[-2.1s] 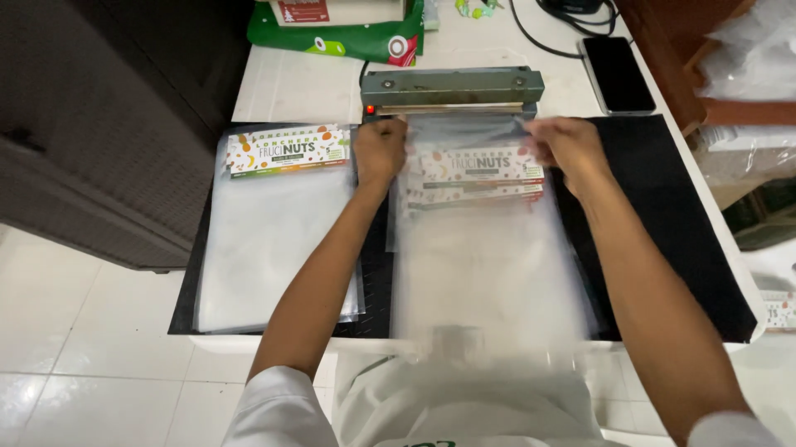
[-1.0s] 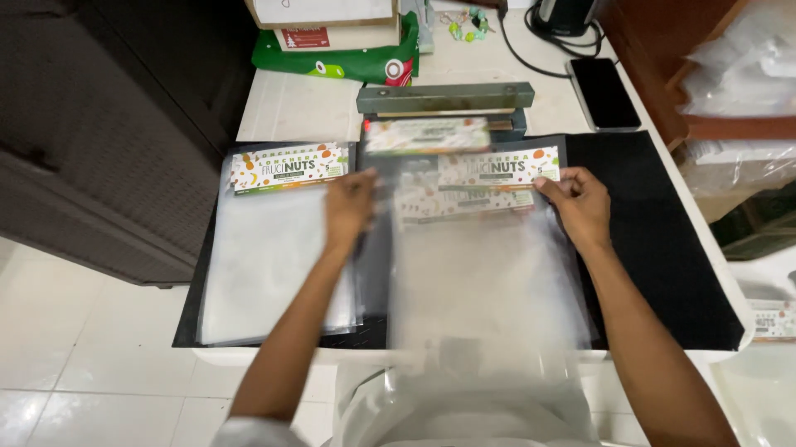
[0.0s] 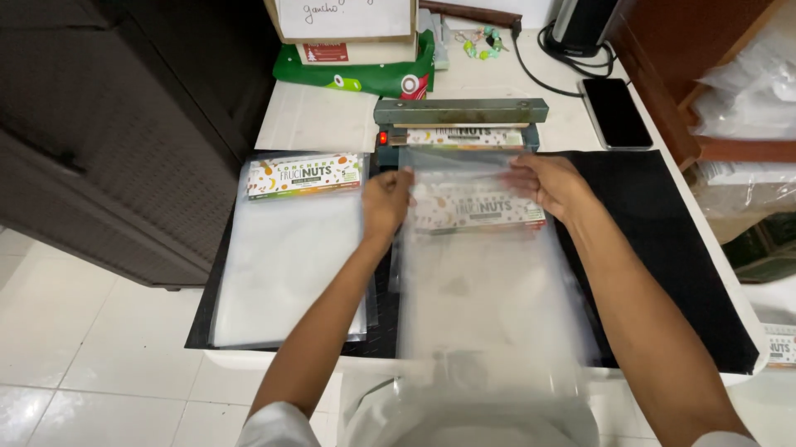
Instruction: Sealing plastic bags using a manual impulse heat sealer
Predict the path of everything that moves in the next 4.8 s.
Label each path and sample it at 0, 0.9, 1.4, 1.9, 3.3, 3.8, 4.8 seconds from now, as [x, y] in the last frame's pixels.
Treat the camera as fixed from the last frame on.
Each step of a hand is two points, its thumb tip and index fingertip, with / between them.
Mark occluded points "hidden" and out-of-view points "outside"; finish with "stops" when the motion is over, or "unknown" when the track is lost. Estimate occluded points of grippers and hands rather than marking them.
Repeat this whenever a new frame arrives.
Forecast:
clear plastic bag with printed label: [483, 246] [486, 249] [444, 246] [304, 243] [304, 243] hidden hidden
clear plastic bag with printed label: hidden [508, 279] [506, 276] [493, 255] [486, 253] [372, 240] [295, 245]
clear plastic bag with printed label: hidden hidden hidden hidden [512, 279] [515, 270] [482, 251]
left hand: [409, 172]/[416, 186] [411, 160]/[413, 168] [376, 192]/[381, 196] [328, 199]/[310, 198] [411, 175]/[414, 188] [314, 214]/[309, 223] [401, 153]/[406, 171]
right hand: [510, 157]/[508, 163] [545, 211]/[561, 204] [544, 219]/[554, 209] [517, 182]/[528, 171] [553, 219]/[561, 208] [561, 204]/[566, 194] [510, 149]/[508, 153]

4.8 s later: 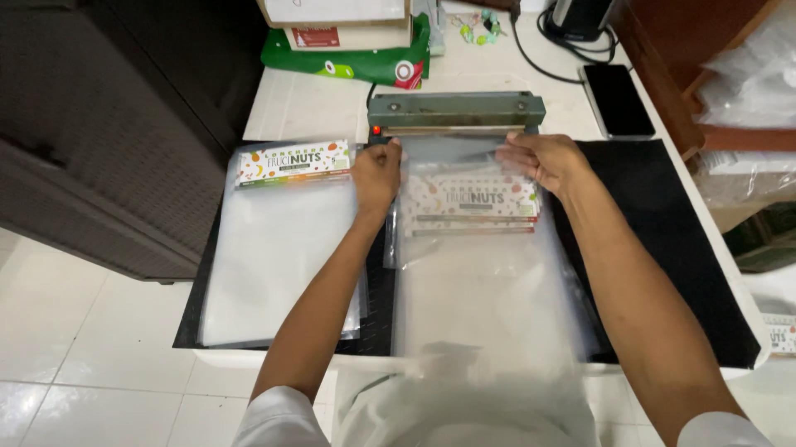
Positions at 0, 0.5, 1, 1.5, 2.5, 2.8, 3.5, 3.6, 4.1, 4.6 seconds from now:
clear plastic bag with printed label: [480, 242] [479, 242] [480, 240] [306, 227] [294, 229] [294, 229] [294, 229] [294, 229] hidden hidden
clear plastic bag with printed label: hidden [495, 271] [516, 262] [520, 244] [479, 240] [481, 240] [475, 243] [426, 236] [302, 227] [302, 227]
clear plastic bag with printed label: hidden hidden hidden hidden hidden [493, 274] [511, 265] [512, 265] [495, 243] [480, 239]
left hand: [397, 140]/[402, 159] [396, 142]/[403, 155] [395, 151]/[403, 165] [250, 203]/[239, 215] [401, 141]/[405, 154] [399, 142]/[405, 154] [386, 163]/[390, 172] [354, 178]/[360, 186] [338, 178]/[336, 185] [404, 147]/[409, 158]
right hand: [511, 135]/[508, 140] [526, 210]/[549, 182] [545, 209]/[564, 202] [564, 190]/[565, 185] [523, 146]/[518, 140] [524, 217]/[552, 187] [541, 206]/[552, 199] [540, 213]/[552, 203] [525, 167]/[529, 162] [510, 138]/[508, 145]

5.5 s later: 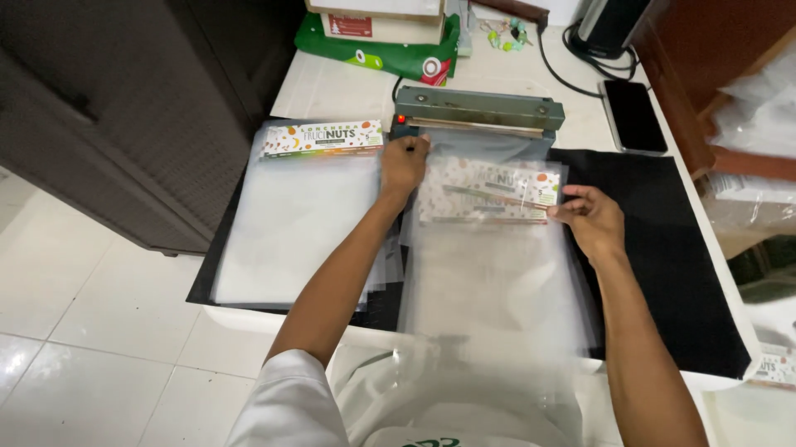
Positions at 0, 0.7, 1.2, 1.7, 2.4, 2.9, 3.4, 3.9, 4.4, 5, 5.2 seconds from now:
clear plastic bag with printed label: [490, 236] [487, 235] [347, 219] [312, 212] [312, 212] [312, 212] [312, 212] [312, 212] hidden hidden hidden
clear plastic bag with printed label: [498, 266] [513, 250] [522, 254] [500, 240] [491, 237] [491, 236] [492, 236] [485, 246] [320, 209] stops
clear plastic bag with printed label: hidden hidden hidden hidden hidden [500, 265] [494, 266] [508, 272] [508, 259] [488, 243] [488, 239]
left hand: [427, 137]/[429, 147] [426, 135]/[431, 153] [302, 181]/[298, 187] [426, 164]/[438, 193] [426, 138]/[430, 151] [430, 138]/[433, 146] [428, 139]/[430, 146] [417, 154]/[418, 163] [302, 178]/[267, 168] [424, 143]/[428, 151] [427, 139]/[430, 147]
right hand: [549, 208]/[565, 192] [571, 192]/[579, 187] [572, 190]/[577, 186] [547, 164]/[549, 160] [531, 139]/[526, 144] [533, 215]/[562, 185] [548, 208]/[565, 193] [574, 196]/[570, 188] [546, 196]/[546, 186] [523, 144]/[521, 150] [526, 138]/[523, 145]

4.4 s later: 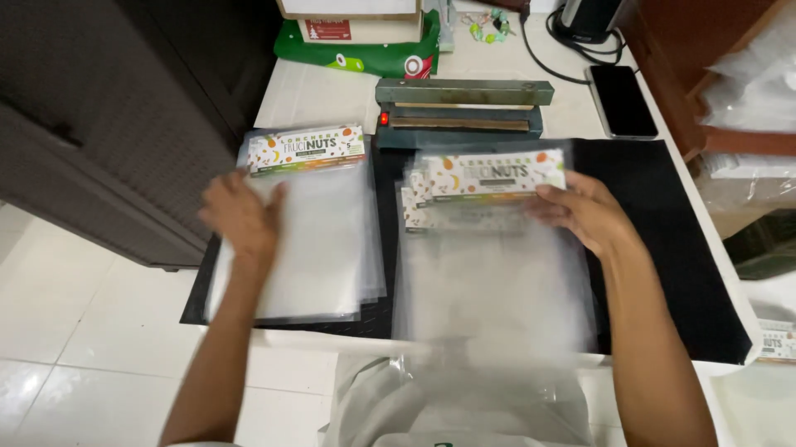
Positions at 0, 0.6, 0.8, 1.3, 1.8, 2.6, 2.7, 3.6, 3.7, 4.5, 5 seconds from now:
clear plastic bag with printed label: [500, 253] [480, 238] [481, 234] [481, 235] [479, 233] [305, 217] stops
clear plastic bag with printed label: hidden hidden hidden [492, 255] [506, 255] [498, 236] [489, 234] [483, 234] [482, 235] [484, 236] [472, 232]
left hand: [289, 186]/[252, 178] [409, 142]/[414, 149] [411, 137]/[415, 145] [415, 134]/[419, 144] [412, 135]/[417, 143] [287, 183]/[253, 174] [345, 166]/[330, 167] [412, 130]/[415, 138] [413, 131]/[416, 138] [414, 130]/[417, 136] [403, 148]/[406, 154]
right hand: [534, 188]/[533, 177] [509, 136]/[507, 142] [511, 130]/[509, 136] [524, 201]/[547, 177] [546, 197]/[556, 183] [527, 170]/[535, 164] [514, 165]/[519, 157] [510, 126]/[512, 136] [514, 133]/[516, 137] [527, 192]/[538, 170] [541, 185]/[545, 174]

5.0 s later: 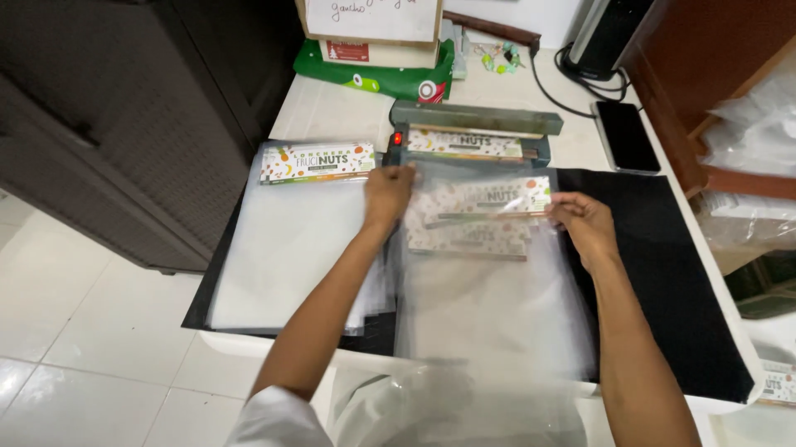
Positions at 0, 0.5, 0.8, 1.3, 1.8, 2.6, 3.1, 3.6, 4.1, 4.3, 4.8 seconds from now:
clear plastic bag with printed label: [475, 253] [316, 235] [315, 230] [315, 230] [315, 230] [315, 230] [315, 230] hidden hidden hidden hidden
clear plastic bag with printed label: [498, 273] [516, 271] [483, 257] [480, 258] [481, 256] [483, 254] [483, 258] [320, 232] stops
clear plastic bag with printed label: hidden hidden hidden hidden hidden [500, 276] [512, 278] [519, 267] [485, 254] stops
left hand: [411, 168]/[414, 174] [285, 199]/[255, 194] [416, 176]/[419, 198] [410, 177]/[412, 182] [413, 156]/[417, 161] [409, 154]/[415, 164] [406, 168]/[408, 175] [277, 196]/[260, 192] [415, 172]/[415, 179] [421, 157]/[423, 166] [413, 151]/[417, 161]
right hand: [544, 211]/[548, 201] [563, 201]/[568, 194] [521, 173]/[526, 172] [522, 158]/[520, 165] [519, 154]/[518, 162] [525, 217]/[541, 204] [551, 210]/[557, 208] [557, 201]/[560, 194] [520, 163]/[518, 171] [520, 157]/[517, 165] [541, 192]/[532, 164]

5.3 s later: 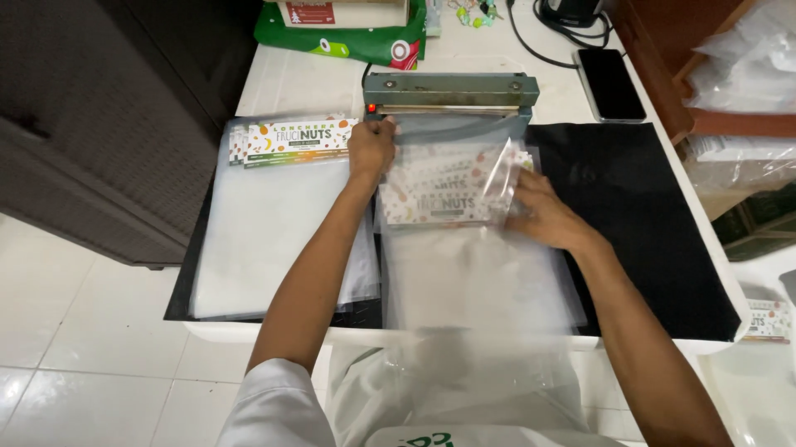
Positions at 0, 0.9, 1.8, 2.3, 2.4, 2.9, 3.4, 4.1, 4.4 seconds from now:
clear plastic bag with printed label: [468, 221] [338, 203] [303, 205] [303, 205] [303, 205] [303, 205] [303, 205] hidden hidden
clear plastic bag with printed label: [488, 243] [505, 230] [474, 224] [476, 222] [476, 220] [478, 224] [471, 225] [292, 205] [292, 205]
clear plastic bag with printed label: hidden hidden hidden hidden hidden hidden [495, 239] [487, 220] [475, 223]
left hand: [393, 121]/[397, 134] [276, 170]/[276, 179] [401, 128]/[404, 138] [377, 130]/[377, 137] [355, 142]/[352, 144] [409, 129]/[410, 148] [405, 150]/[407, 159] [296, 166]/[285, 171] [399, 141]/[404, 157]
right hand: [500, 224]/[495, 193] [546, 167]/[557, 157] [497, 116]/[497, 125] [497, 120]/[496, 124] [493, 130]/[495, 131] [528, 172]/[520, 138] [526, 177]/[541, 172] [514, 143]/[517, 137] [501, 123]/[501, 129]

